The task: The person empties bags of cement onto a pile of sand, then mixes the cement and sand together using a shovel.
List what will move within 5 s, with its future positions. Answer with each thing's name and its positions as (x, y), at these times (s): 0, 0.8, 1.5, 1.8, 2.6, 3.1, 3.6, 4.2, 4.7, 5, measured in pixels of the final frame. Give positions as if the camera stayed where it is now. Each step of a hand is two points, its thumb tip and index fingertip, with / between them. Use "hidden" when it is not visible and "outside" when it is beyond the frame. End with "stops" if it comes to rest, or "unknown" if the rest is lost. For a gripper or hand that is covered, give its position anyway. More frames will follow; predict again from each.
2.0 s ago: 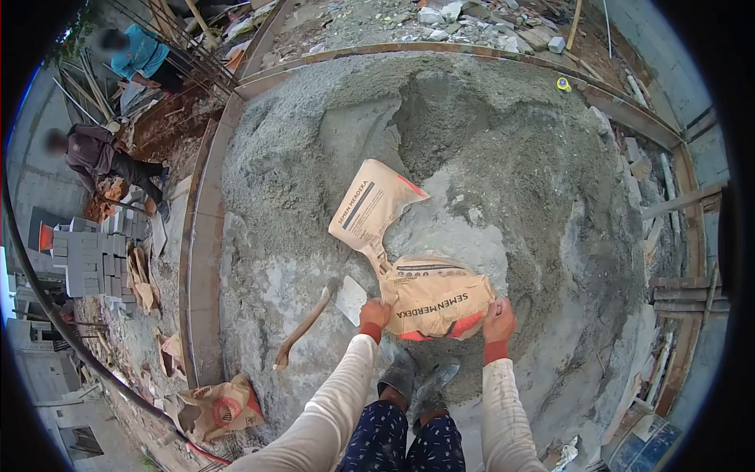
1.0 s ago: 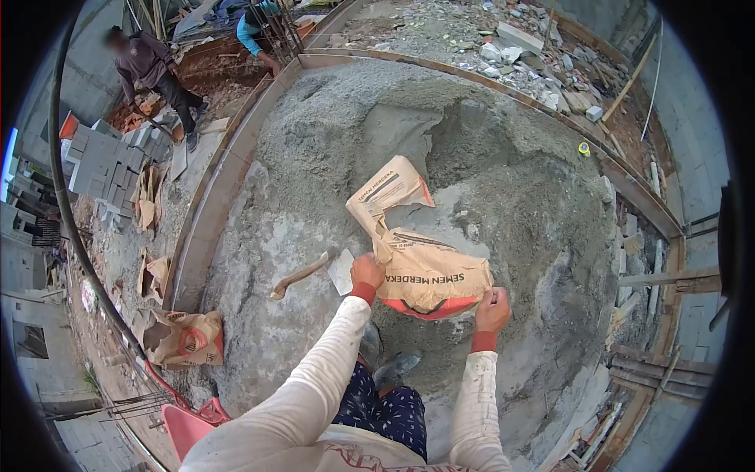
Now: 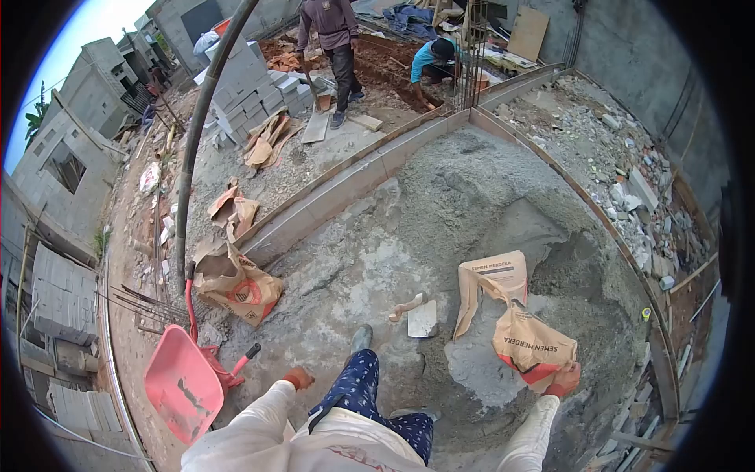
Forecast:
torn brown paper cement bag (two joined halves): (525, 330) (496, 305) (503, 305) (517, 305) (526, 315) (492, 284) (497, 281) (499, 283) (523, 316) (537, 312)
left hand: (315, 379)/(309, 385) (270, 248)/(265, 253) (389, 156)/(381, 160) (488, 131)/(489, 134) (529, 250)/(531, 248) (521, 265)/(522, 260) (514, 267)/(526, 262) (518, 272)/(525, 265) (551, 302)/(553, 294) (564, 295)/(564, 287)
right hand: (571, 360)/(571, 364) (532, 332)/(536, 337) (514, 327)/(512, 334) (528, 320)/(526, 329) (518, 371)/(516, 380) (469, 266)/(465, 277) (469, 278)/(463, 279) (465, 281)/(463, 279) (490, 294)/(489, 289) (509, 289)/(506, 284)

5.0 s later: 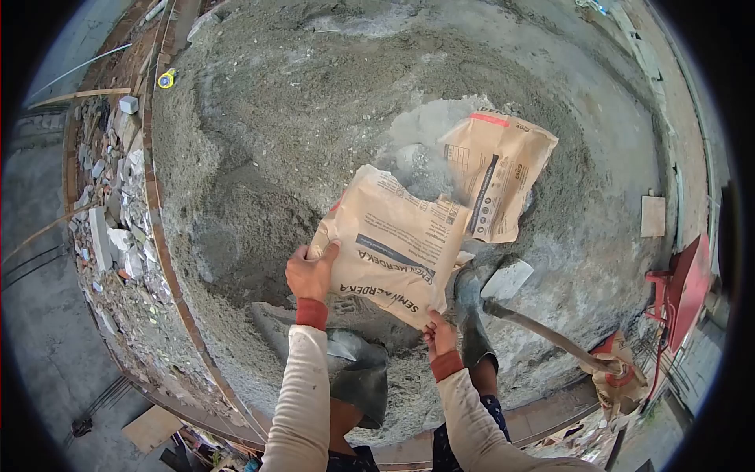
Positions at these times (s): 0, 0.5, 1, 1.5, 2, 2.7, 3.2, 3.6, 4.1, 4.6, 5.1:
torn brown paper cement bag (two joined halves): (407, 236) (388, 243) (387, 248) (391, 235) (403, 232) (416, 230) (424, 215) (416, 222) (441, 202) (410, 194) (642, 268)
left hand: (336, 242)/(319, 252) (326, 233)/(310, 242) (313, 264)/(307, 262) (350, 258)/(338, 263) (377, 268)/(376, 280) (407, 284)/(409, 307) (403, 289)/(406, 307) (398, 290)/(398, 299) (378, 271)/(392, 283) (449, 291)/(434, 305) (477, 433)/(430, 446)
right hand: (432, 306)/(431, 316) (402, 289)/(403, 310) (401, 303)/(406, 313) (393, 285)/(401, 292) (391, 297)/(402, 304) (511, 178)/(521, 195) (513, 143)/(525, 154) (493, 175)/(514, 186) (522, 197)/(524, 195) (551, 205)/(559, 212) (701, 263)/(680, 268)

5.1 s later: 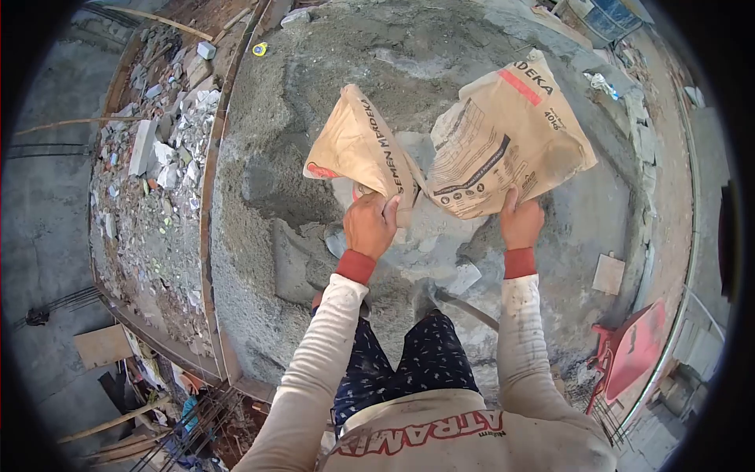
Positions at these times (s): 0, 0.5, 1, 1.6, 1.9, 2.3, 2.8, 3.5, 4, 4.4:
torn brown paper cement bag (two joined halves): (454, 165) (468, 170) (433, 195) (405, 215) (397, 209) (438, 206) (419, 266) (395, 421) outside (448, 468)
left hand: (398, 200)/(383, 212) (371, 237)/(352, 248) (303, 325)/(295, 322) (289, 366)/(281, 367) (292, 365)/(288, 362) (346, 368)/(348, 363) (390, 436)/(387, 434) outside outside (513, 429)/(515, 426)
right hand: (516, 189)/(517, 202) (564, 214)/(555, 228) (483, 286)/(488, 293) (441, 325)/(455, 325) (438, 323)/(453, 321) (504, 320)/(511, 321) (487, 346)/(495, 337) outside/(422, 463) outside (426, 409)/(423, 403)

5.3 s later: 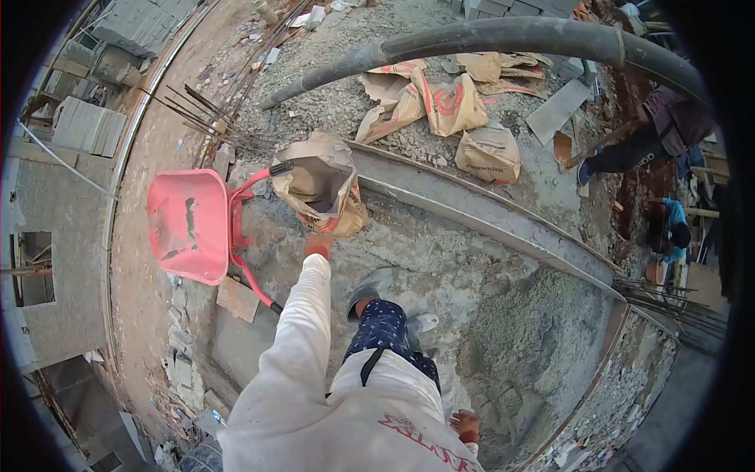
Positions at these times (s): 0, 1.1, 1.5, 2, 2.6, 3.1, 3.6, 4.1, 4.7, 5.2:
open brown paper cement bag with red logo: (321, 189) (326, 192) (368, 238) (473, 322) outside outside outside outside outside (467, 467)
left hand: (329, 231)/(317, 237) (329, 237)/(319, 244) (366, 259)/(355, 261) (447, 363)/(436, 352) outside outside outside (509, 440)/(504, 423) (503, 461)/(496, 456) (499, 460)/(496, 455)
right hand: (461, 413)/(459, 409) (421, 387)/(420, 383) (402, 398)/(401, 393) (401, 428)/(404, 424) (418, 443)/(425, 449) outside outside outside outside outside

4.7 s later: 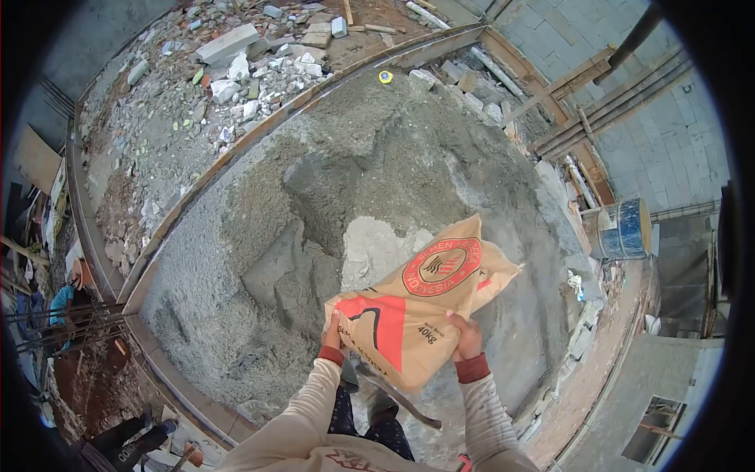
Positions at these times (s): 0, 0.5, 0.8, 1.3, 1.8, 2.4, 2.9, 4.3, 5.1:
open brown paper cement bag with red logo: (419, 301) (392, 286) (405, 285) (437, 279) (442, 282) (440, 280) (471, 289) (513, 368) (531, 434)
left hand: (336, 312)/(343, 311) (338, 285)/(339, 286) (354, 281)/(351, 281) (400, 271)/(386, 270) (395, 277)/(384, 276) (392, 274)/(381, 274) (433, 287)/(423, 292) (516, 373)/(503, 373) (514, 456)/(502, 454)
right hand: (450, 316)/(447, 309) (428, 288)/(425, 288) (452, 278)/(448, 277) (477, 312)/(476, 307) (491, 295)/(491, 294) (491, 289)/(492, 287) (526, 301)/(526, 299) (557, 372)/(551, 365) (576, 412)/(571, 401)

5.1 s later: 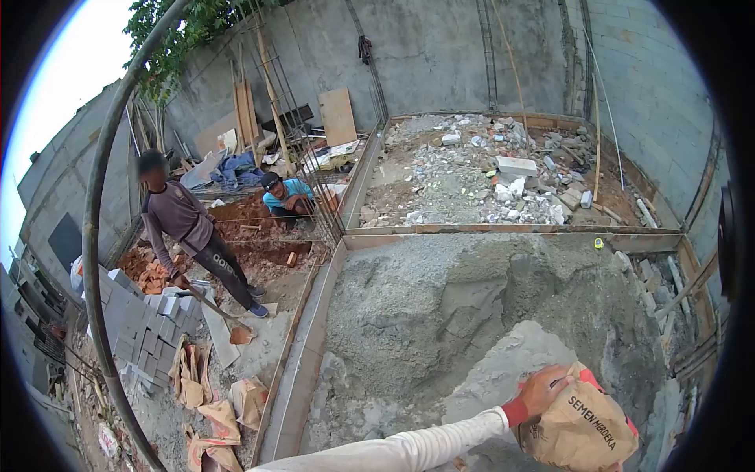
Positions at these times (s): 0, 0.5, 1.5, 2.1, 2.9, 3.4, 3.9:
open brown paper cement bag with red logo: (578, 422) (530, 431) (169, 423) (211, 428) stops
wooden-handled shovel (hoe): (448, 445) (448, 445) (448, 445) (448, 445) (462, 449) outside outside
left hand: (571, 377)/(560, 379) (505, 390)/(502, 387) (171, 456)/(165, 454) outside outside outside (540, 454)/(542, 453)
right hand: (616, 459)/(613, 457) (579, 469)/(581, 467) (222, 418)/(225, 416) outside/(399, 471) (480, 471)/(479, 471) outside outside

